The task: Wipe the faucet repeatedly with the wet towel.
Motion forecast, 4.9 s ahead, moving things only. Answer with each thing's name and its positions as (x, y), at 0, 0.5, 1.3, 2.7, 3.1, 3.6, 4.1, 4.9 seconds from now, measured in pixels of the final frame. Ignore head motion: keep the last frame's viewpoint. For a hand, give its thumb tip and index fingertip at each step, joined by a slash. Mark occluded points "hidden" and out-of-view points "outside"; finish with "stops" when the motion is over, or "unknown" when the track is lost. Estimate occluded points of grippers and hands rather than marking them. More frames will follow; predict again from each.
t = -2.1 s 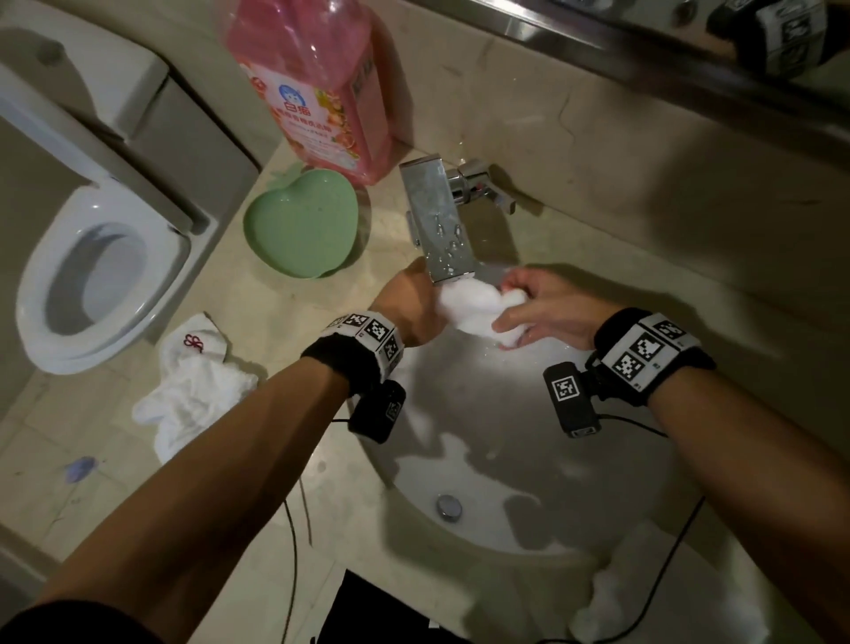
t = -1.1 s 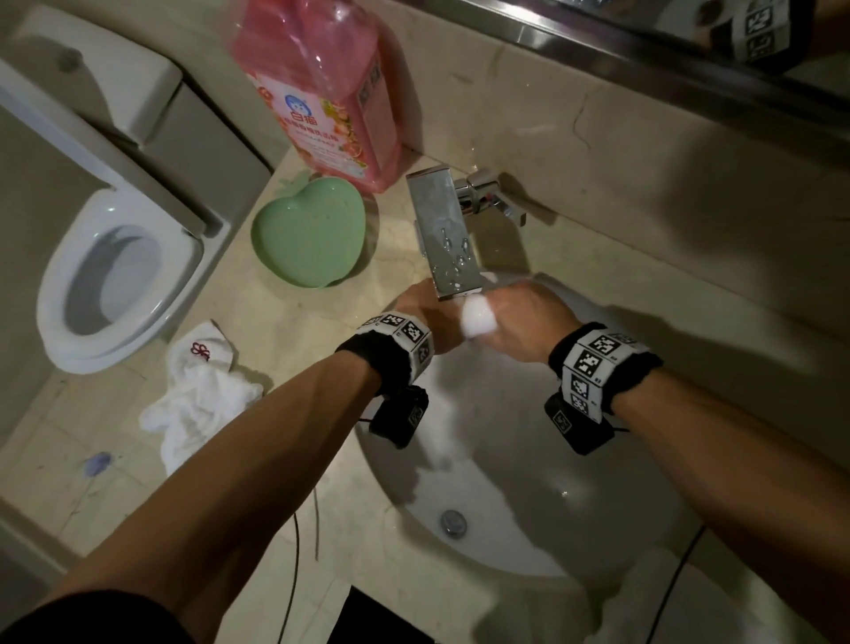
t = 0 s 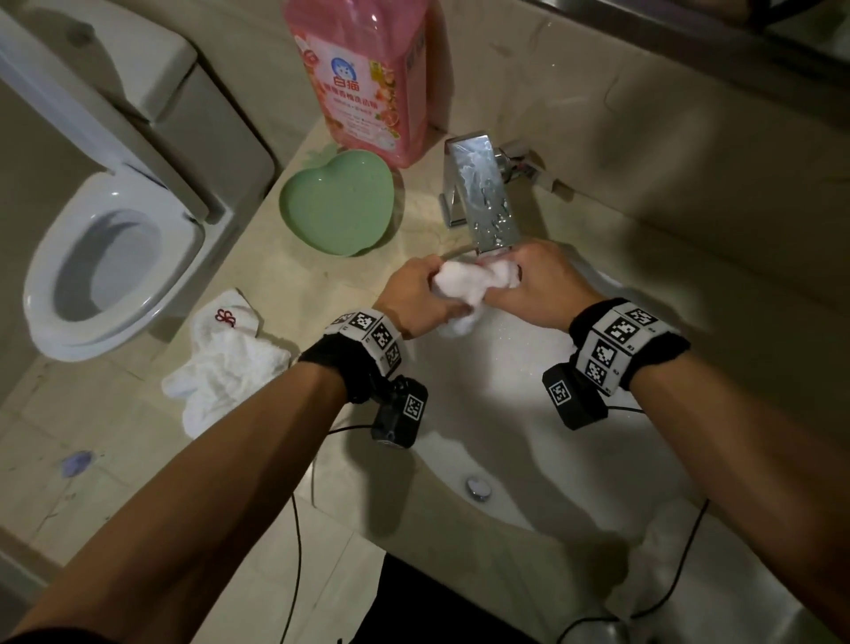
white towel with red flower: (471, 281) (498, 286) (466, 282) (479, 290) (475, 288) (513, 296) (495, 286) (457, 277)
left hand: (471, 308)/(455, 283) (485, 276)/(487, 267) (451, 289)/(441, 258) (460, 310)/(463, 288) (467, 323)/(448, 272) (507, 289)/(508, 267) (484, 296)/(459, 273) (455, 298)/(444, 247)
right hand: (480, 290)/(485, 284) (515, 295)/(522, 267) (489, 281)/(486, 283) (496, 294)/(483, 275) (487, 280)/(479, 258) (502, 322)/(498, 280) (489, 302)/(501, 296) (463, 297)/(463, 278)

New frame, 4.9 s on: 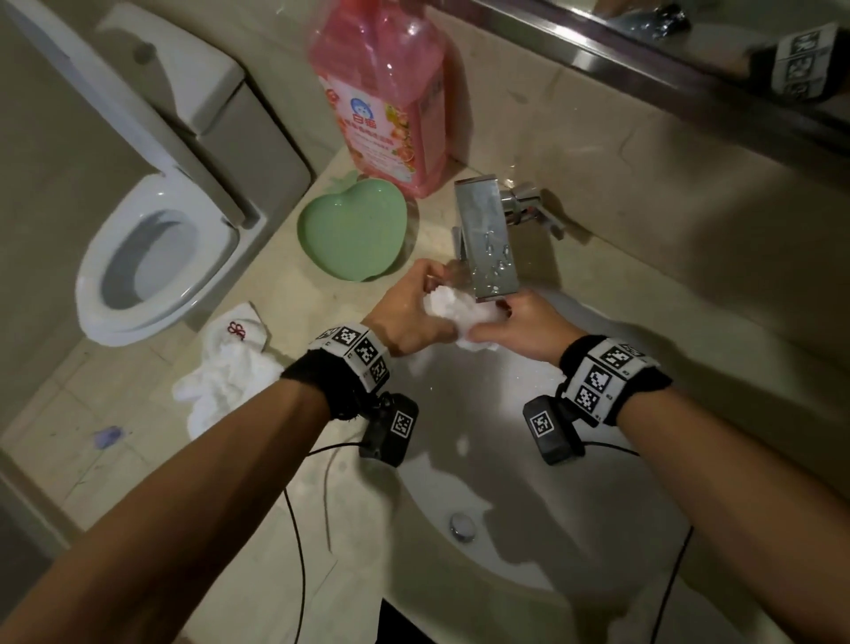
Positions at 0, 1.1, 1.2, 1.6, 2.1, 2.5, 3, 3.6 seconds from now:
white towel with red flower: (461, 313) (522, 322) (511, 331) (465, 327) (507, 331) (515, 335) (473, 336) (509, 331)
left hand: (456, 334)/(450, 282) (481, 294)/(491, 284) (478, 275)/(486, 272) (453, 305)/(452, 301) (480, 313)/(487, 316) (487, 312)/(490, 298) (429, 328)/(456, 302) (467, 321)/(487, 320)
right hand: (465, 334)/(467, 315) (532, 307)/(543, 301) (520, 315)/(527, 307) (482, 325)/(479, 290) (527, 309)/(541, 319) (529, 337)/(545, 323) (499, 335)/(508, 298) (546, 355)/(536, 319)

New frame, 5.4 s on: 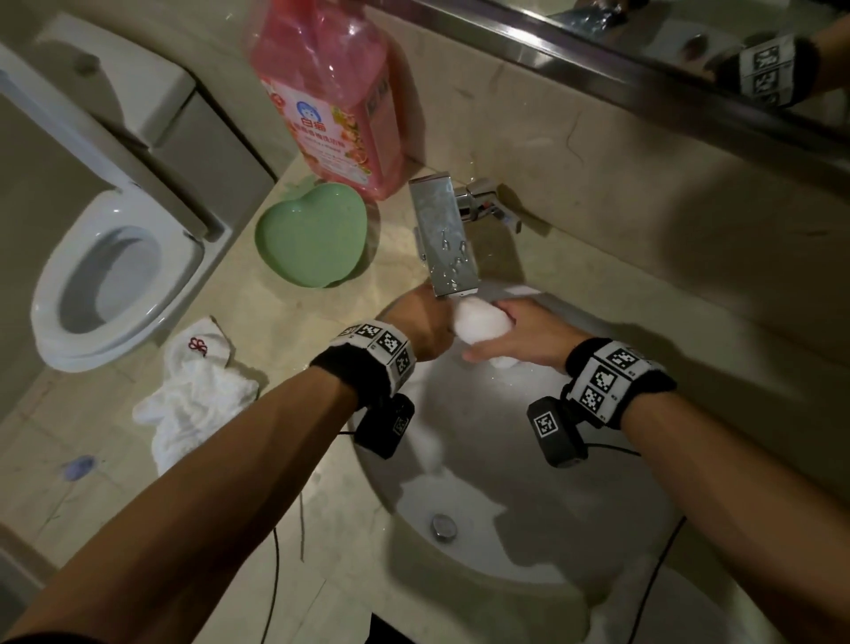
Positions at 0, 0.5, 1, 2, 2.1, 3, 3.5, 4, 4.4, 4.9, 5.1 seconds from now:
white towel with red flower: (481, 323) (465, 320) (472, 320) (469, 317) (477, 321) (425, 336) (482, 329) (509, 324) (425, 331) (426, 333) (452, 331)
left hand: (454, 319)/(468, 291) (446, 320)/(436, 304) (466, 325)/(462, 306) (450, 320)/(419, 303) (458, 320)/(444, 321) (391, 305)/(392, 324) (439, 322)/(434, 331) (475, 290)/(472, 294) (395, 290)/(385, 323) (400, 301)/(395, 332) (430, 308)/(420, 339)
right hand: (465, 358)/(471, 320) (453, 345)/(459, 328) (467, 339)/(466, 321) (467, 330)/(474, 315) (470, 329)/(475, 309) (442, 306)/(453, 316) (492, 279)/(499, 298) (520, 283)/(511, 296) (467, 292)/(472, 305) (456, 310)/(457, 317) (467, 295)/(461, 300)

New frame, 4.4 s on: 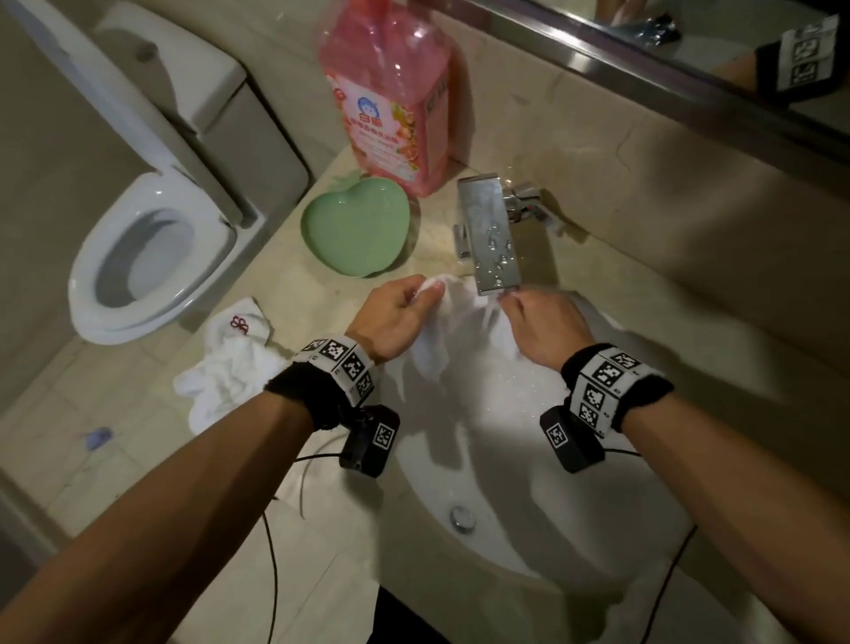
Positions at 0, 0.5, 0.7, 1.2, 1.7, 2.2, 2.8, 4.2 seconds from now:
white towel with red flower: (461, 325) (463, 327) (488, 328) (495, 320) (494, 344) (504, 322) (480, 316) (499, 319)
left hand: (438, 283)/(425, 314) (443, 294)/(434, 323) (469, 303)/(456, 333) (489, 314)/(503, 326) (454, 338)/(456, 305) (477, 310)/(471, 309) (462, 331)/(461, 303) (503, 322)/(495, 312)
right hand: (504, 291)/(506, 305) (492, 308)/(492, 315) (503, 294)/(498, 299) (482, 338)/(494, 299) (505, 318)/(480, 304) (534, 321)/(522, 325) (484, 317)/(477, 300) (494, 332)/(500, 318)

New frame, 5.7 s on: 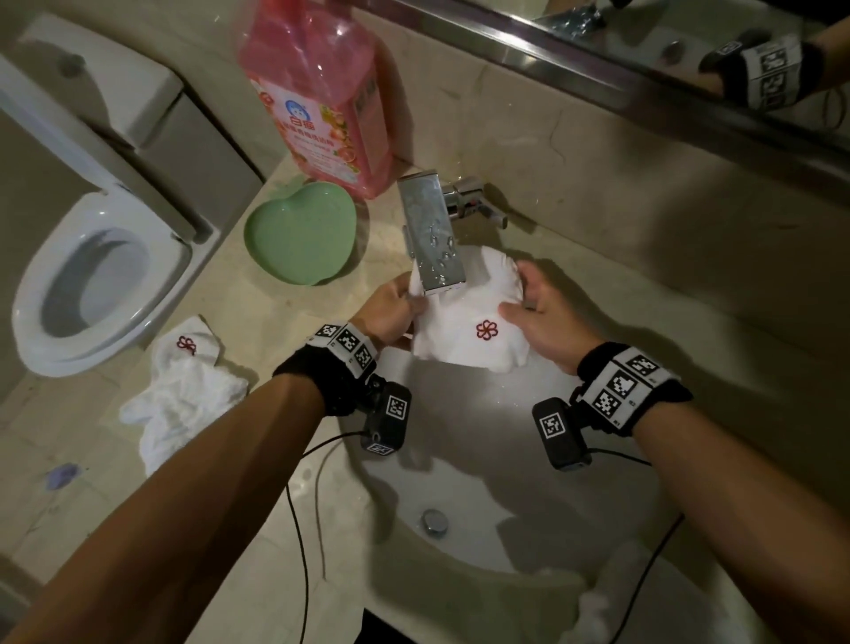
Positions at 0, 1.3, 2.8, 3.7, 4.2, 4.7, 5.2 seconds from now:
white towel with red flower: (469, 312) (467, 305) (461, 308) (451, 322) (464, 305) (450, 311) (454, 315)
left hand: (422, 300)/(433, 283) (469, 341)/(463, 321) (455, 321)/(438, 287) (425, 317)/(415, 313) (445, 307)/(460, 305) (443, 331)/(431, 294) (443, 310)/(431, 315)
right hand: (498, 307)/(490, 269) (486, 305)/(476, 282) (448, 324)/(453, 297) (459, 307)/(469, 291) (440, 321)/(451, 273) (464, 324)/(461, 296) (440, 338)/(453, 316)

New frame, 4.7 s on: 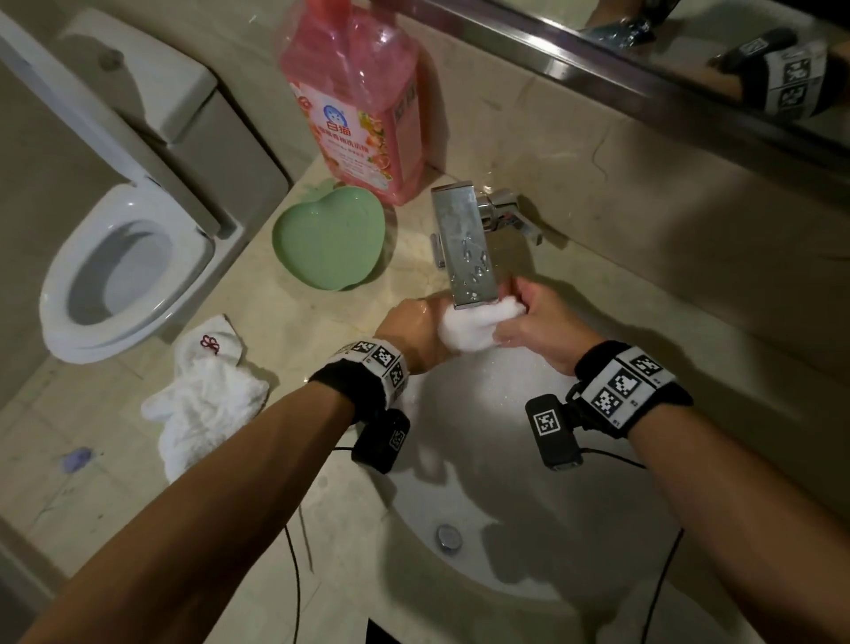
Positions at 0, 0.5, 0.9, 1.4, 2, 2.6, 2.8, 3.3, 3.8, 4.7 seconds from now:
white towel with red flower: (475, 325) (479, 329) (478, 322) (463, 342) (495, 339) (458, 336) (455, 335) (495, 330) (452, 328) (474, 334)
left hand: (467, 345)/(456, 306) (468, 323)/(455, 328) (470, 342)/(466, 309) (461, 324)/(435, 299) (446, 322)/(472, 312) (441, 339)/(432, 312) (451, 362)/(436, 312) (501, 331)/(502, 326) (447, 357)/(439, 299) (456, 338)/(464, 295)
right hand: (489, 340)/(488, 310) (463, 351)/(477, 330) (470, 348)/(472, 309) (458, 311)/(458, 304) (545, 329)/(521, 314) (457, 360)/(458, 317) (461, 348)/(475, 341) (496, 350)/(491, 295) (454, 339)/(441, 308) (467, 373)/(467, 309)

